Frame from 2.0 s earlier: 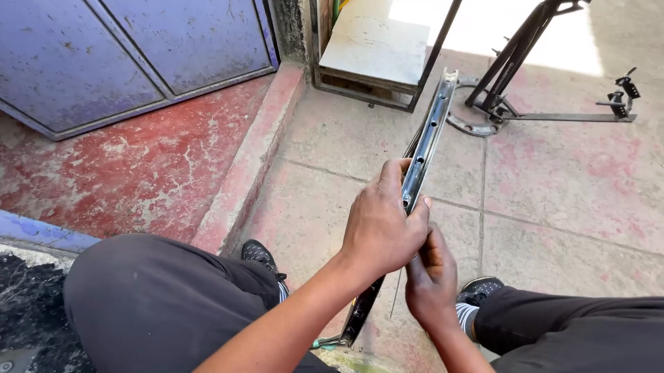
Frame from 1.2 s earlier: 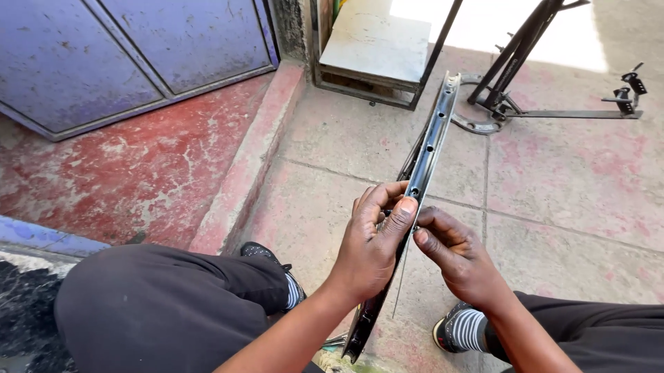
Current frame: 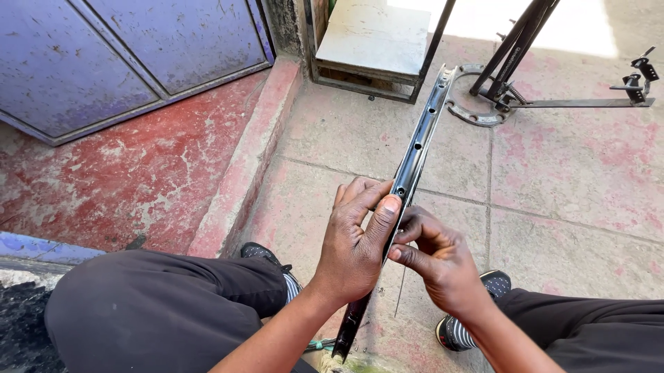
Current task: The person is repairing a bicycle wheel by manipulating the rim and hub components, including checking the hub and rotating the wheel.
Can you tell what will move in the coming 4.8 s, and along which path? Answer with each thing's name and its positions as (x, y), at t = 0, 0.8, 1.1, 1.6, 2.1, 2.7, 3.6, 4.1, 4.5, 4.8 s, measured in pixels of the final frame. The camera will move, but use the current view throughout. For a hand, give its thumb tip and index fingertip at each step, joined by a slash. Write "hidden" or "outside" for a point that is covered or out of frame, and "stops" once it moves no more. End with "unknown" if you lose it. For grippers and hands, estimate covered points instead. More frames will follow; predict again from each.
black spoked bicycle wheel: (392, 212) (414, 219) (398, 220) (403, 228) (392, 223) (382, 215) stops
left hand: (393, 201)/(402, 188) (425, 212)/(429, 190) (425, 225)/(408, 200) (421, 249)/(422, 214) (413, 231)/(406, 199) (386, 231)/(397, 176) (391, 234)/(397, 171) (392, 229)/(396, 165) (391, 226)/(394, 167) (397, 228)/(395, 169)
right hand: (389, 252)/(400, 250) (410, 265)/(388, 235) (403, 263)/(398, 261) (394, 265)/(387, 253) (404, 235)/(402, 217) (388, 205)/(382, 190) (399, 201)/(407, 187) (394, 200)/(405, 188) (390, 204)/(394, 193) (393, 204)/(398, 192)

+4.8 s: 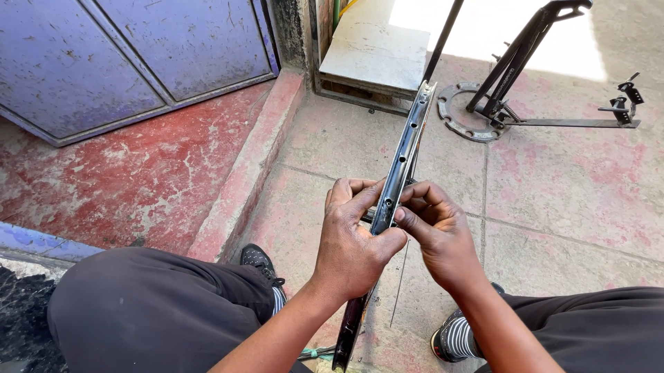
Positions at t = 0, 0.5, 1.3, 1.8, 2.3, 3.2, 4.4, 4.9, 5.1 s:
left hand: (396, 231)/(395, 175) (397, 235)/(398, 180) (403, 240)/(408, 179) (402, 240)/(405, 178) (405, 239)/(408, 179) (401, 234)/(402, 175) (401, 230)/(394, 170) stops
right hand: (392, 209)/(398, 198) (388, 220)/(395, 215) (400, 226)/(414, 218) (396, 227)/(414, 212) (394, 221)/(416, 222) (399, 218)/(415, 212) (413, 216)/(392, 198) (392, 219)/(400, 207) (399, 223)/(404, 222)

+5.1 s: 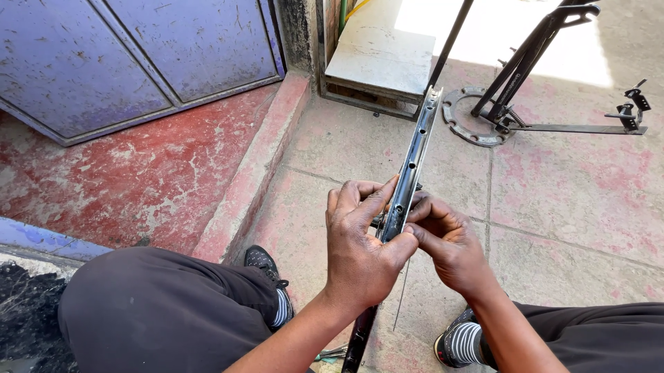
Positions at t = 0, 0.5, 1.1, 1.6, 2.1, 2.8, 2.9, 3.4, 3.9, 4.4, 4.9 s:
right hand: (407, 227)/(412, 226) (405, 230)/(401, 188) (405, 226)/(415, 223) (415, 226)/(409, 199) (402, 225)/(423, 221) (412, 233)/(402, 204) (406, 233)/(403, 204) (407, 240)/(415, 237) (410, 228)/(415, 226) (410, 224)/(405, 219) (408, 229)/(393, 200)

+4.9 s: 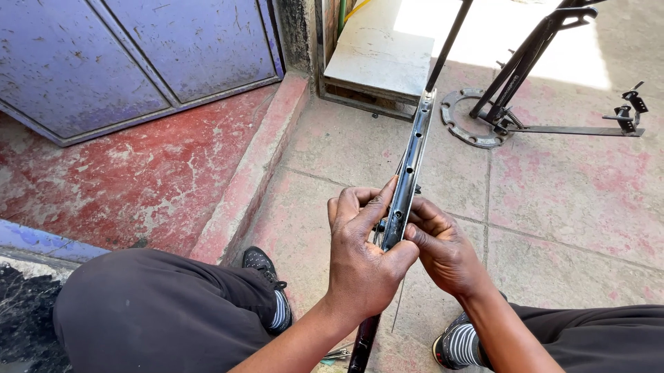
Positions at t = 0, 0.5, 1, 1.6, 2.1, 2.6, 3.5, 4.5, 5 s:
left hand: (406, 240)/(399, 177) (407, 246)/(408, 183) (402, 243)/(400, 177) (402, 242)/(398, 173) (408, 262)/(426, 213) (407, 244)/(410, 201) (411, 242)/(409, 189) (411, 241)/(410, 187) (419, 245)/(411, 192)
right hand: (406, 230)/(391, 201) (406, 234)/(390, 201) (404, 227)/(414, 231) (405, 237)/(402, 228) (425, 200)/(422, 196) (413, 215)/(413, 217) (409, 229)/(386, 203) (418, 215)/(396, 207) (410, 241)/(410, 215)

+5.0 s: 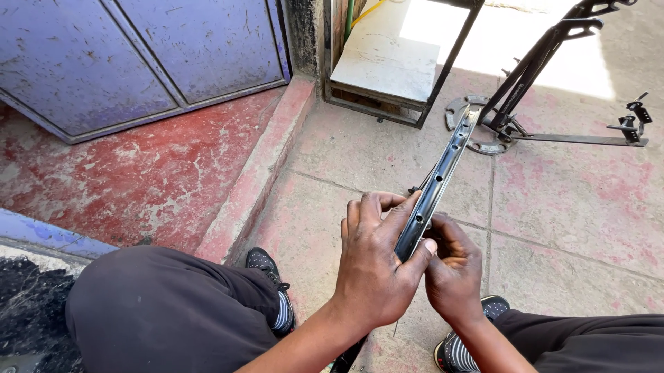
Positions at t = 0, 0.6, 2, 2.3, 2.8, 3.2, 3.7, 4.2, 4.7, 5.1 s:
black spoked bicycle wheel: (408, 235) (402, 230) (405, 229) (386, 225) (411, 225) (403, 224) (408, 224) stops
round silver spoke wrench: hidden hidden (425, 224) (414, 239) (432, 217) (414, 209) (416, 212) hidden hidden hidden
left hand: (428, 246)/(421, 194) (432, 230)/(414, 183) (431, 237)/(414, 200) (400, 225)/(395, 194) (409, 250)/(424, 206) (402, 236)/(409, 200) (410, 239)/(416, 200) (413, 246)/(418, 199) (419, 251)/(425, 188) (413, 247)/(420, 182)
right hand: (417, 243)/(417, 217) (426, 215)/(410, 214) (423, 224)/(424, 219) (403, 238)/(395, 227) (430, 216)/(446, 212) (418, 206)/(414, 198) (408, 209)/(408, 203) (415, 207)/(412, 209) (437, 208)/(418, 199) (424, 219)/(429, 210)

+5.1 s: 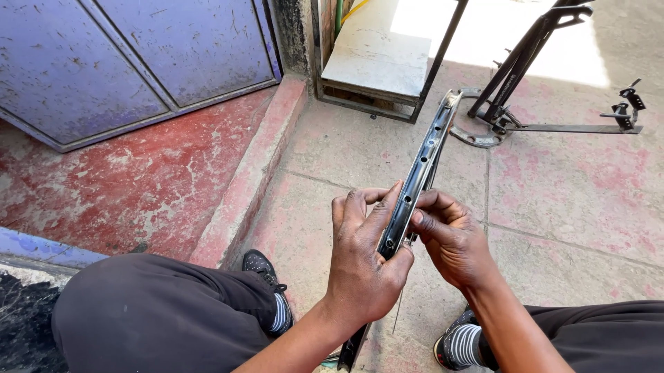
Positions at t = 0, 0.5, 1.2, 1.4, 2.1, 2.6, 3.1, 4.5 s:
round silver spoke wrench: hidden hidden (410, 202) (406, 202) (414, 207) (421, 208) (413, 216) hidden
left hand: (400, 247)/(403, 182) (400, 249)/(406, 184) (396, 242)/(398, 176) (397, 240)/(396, 175) (394, 236)/(392, 170) (394, 236)/(392, 171) (398, 234)/(389, 170) (401, 245)/(403, 181)
right hand: (413, 218)/(417, 209) (413, 205)/(409, 197) (403, 216)/(406, 209) (402, 216)/(415, 200) (404, 224)/(415, 189) (414, 229)/(423, 190) (410, 239)/(410, 197) (399, 215)/(387, 209)

